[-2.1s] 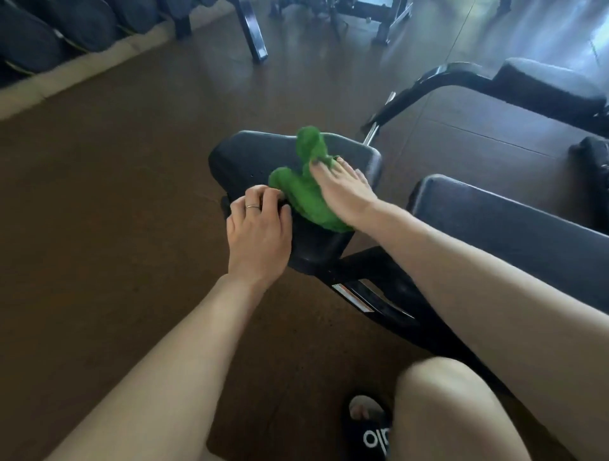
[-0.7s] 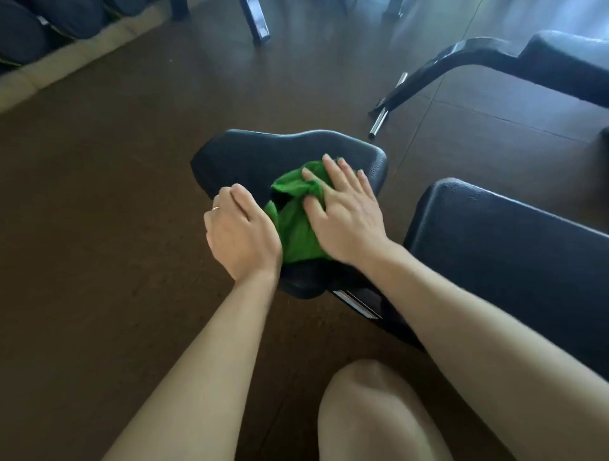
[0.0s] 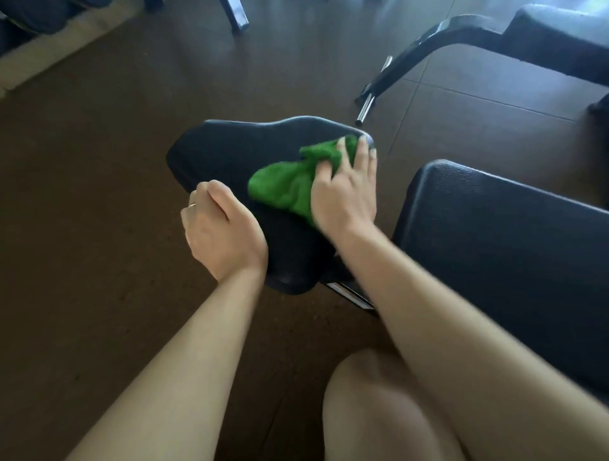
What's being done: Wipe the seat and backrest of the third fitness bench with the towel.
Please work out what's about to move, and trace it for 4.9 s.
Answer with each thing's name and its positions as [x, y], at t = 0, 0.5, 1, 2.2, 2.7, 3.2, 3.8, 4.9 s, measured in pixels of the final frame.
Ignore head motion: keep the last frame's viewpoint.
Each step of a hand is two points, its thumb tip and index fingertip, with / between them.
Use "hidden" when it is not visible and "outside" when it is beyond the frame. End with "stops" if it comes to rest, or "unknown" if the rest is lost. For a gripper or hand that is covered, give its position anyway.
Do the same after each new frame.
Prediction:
green towel: [300, 179] [297, 205] [277, 212] [216, 193] [201, 145] [290, 133] [253, 195] [314, 175]
left hand: [205, 194]/[232, 203] [204, 195]/[231, 204] [190, 208]/[199, 210] [178, 228]/[191, 219] [180, 225]/[202, 213] [188, 225]/[209, 216] [184, 227]/[204, 221] [189, 228]/[207, 221]
right hand: [327, 158]/[346, 135] [321, 194]/[356, 175] [270, 219]/[277, 181] [210, 199]/[188, 175] [204, 117]/[213, 128] [292, 115]/[308, 120] [241, 197]/[227, 170] [320, 171]/[337, 149]

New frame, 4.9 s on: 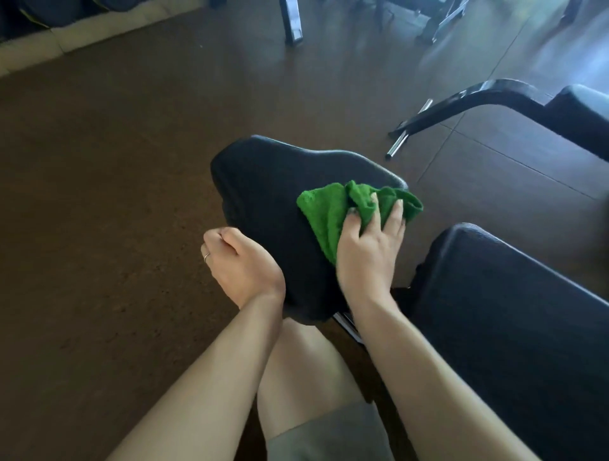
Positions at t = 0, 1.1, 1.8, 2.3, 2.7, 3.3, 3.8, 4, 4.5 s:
green towel: [347, 211] [273, 173] [250, 191] [250, 193] [345, 198] [341, 206] outside hidden hidden
left hand: [221, 236]/[238, 233] [220, 237]/[241, 233] [216, 233]/[236, 229] [217, 235]/[235, 227] [217, 233]/[240, 231] [242, 212]/[236, 232] outside unknown
right hand: [355, 209]/[374, 191] [280, 155]/[288, 134] [242, 190]/[227, 168] [246, 186]/[231, 166] [354, 199]/[365, 181] [355, 205]/[364, 196] outside unknown

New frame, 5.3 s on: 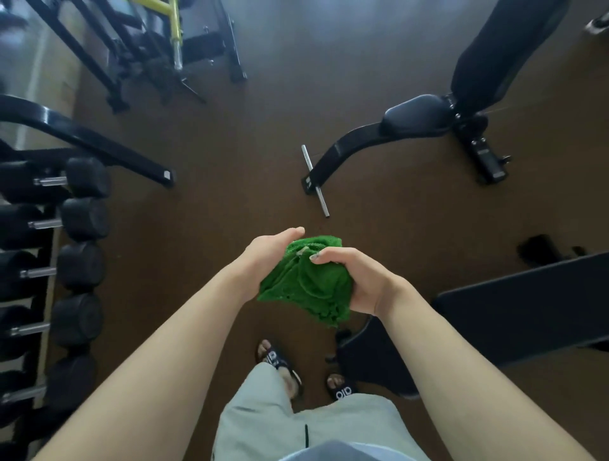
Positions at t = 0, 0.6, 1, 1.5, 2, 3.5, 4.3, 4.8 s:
green towel: [309, 278] [278, 158] [349, 114] [417, 82] [426, 50] [428, 116] [426, 113] [417, 115]
left hand: [312, 223]/[299, 244] [286, 140]/[286, 159] [356, 103]/[359, 107] [421, 71]/[423, 70] [429, 42]/[429, 39] [428, 122]/[433, 115] [429, 111]/[432, 104] [419, 117]/[421, 108]
right hand: [312, 261]/[296, 261] [291, 140]/[281, 146] [360, 104]/[350, 107] [431, 72]/[427, 77] [470, 69]/[465, 74] [457, 113]/[452, 115] stops

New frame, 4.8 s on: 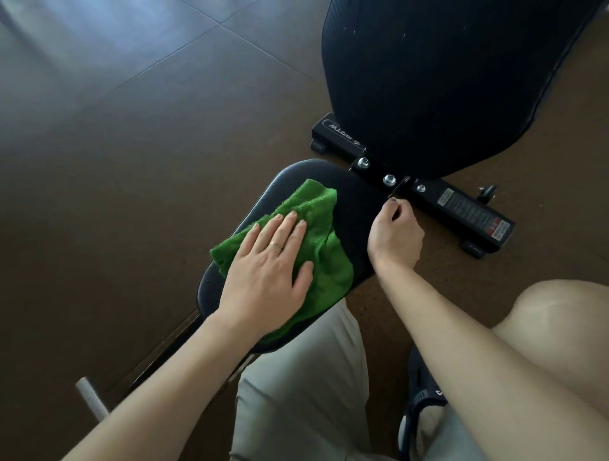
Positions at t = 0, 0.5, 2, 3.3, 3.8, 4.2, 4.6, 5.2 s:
green towel: [300, 249] [304, 205] [239, 279] [344, 254] [363, 229] [352, 236] [392, 184] outside
left hand: [308, 259]/[298, 220] [316, 209]/[297, 177] [211, 265]/[212, 263] [340, 293]/[354, 251] [395, 253]/[408, 216] [400, 246]/[405, 210] [358, 141]/[376, 163] outside
right hand: [398, 201]/[384, 205] [397, 197]/[385, 206] [398, 198]/[388, 205] [406, 205]/[385, 210] [420, 196]/[390, 209] [410, 201]/[391, 206] [593, 100]/[577, 76] outside

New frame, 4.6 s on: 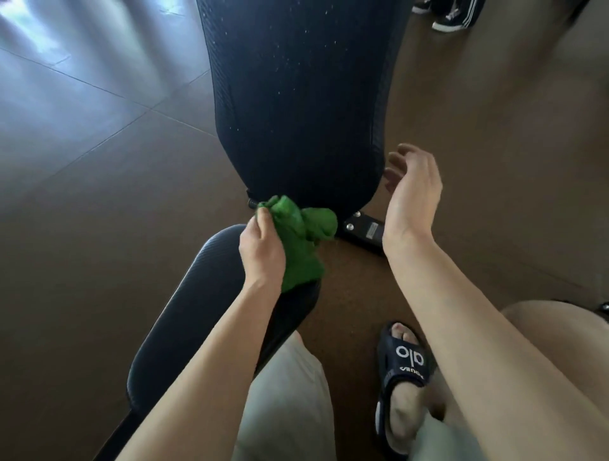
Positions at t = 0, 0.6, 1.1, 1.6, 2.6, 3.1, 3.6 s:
green towel: [298, 238] [290, 50] outside [267, 87] outside outside outside
left hand: [260, 209]/[281, 223] [309, 46]/[290, 47] outside [291, 67]/[276, 63] outside unknown
right hand: [408, 160]/[395, 146] [406, 16]/[392, 12] [407, 20]/[392, 19] [404, 12]/[396, 0] outside unknown

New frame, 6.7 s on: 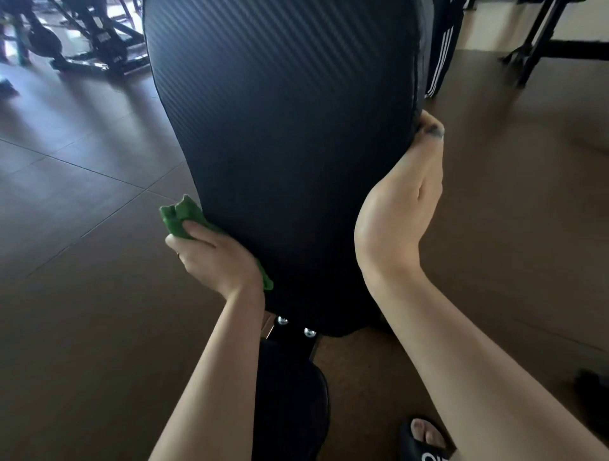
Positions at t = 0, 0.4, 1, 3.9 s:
green towel: hidden hidden [287, 296] [273, 293]

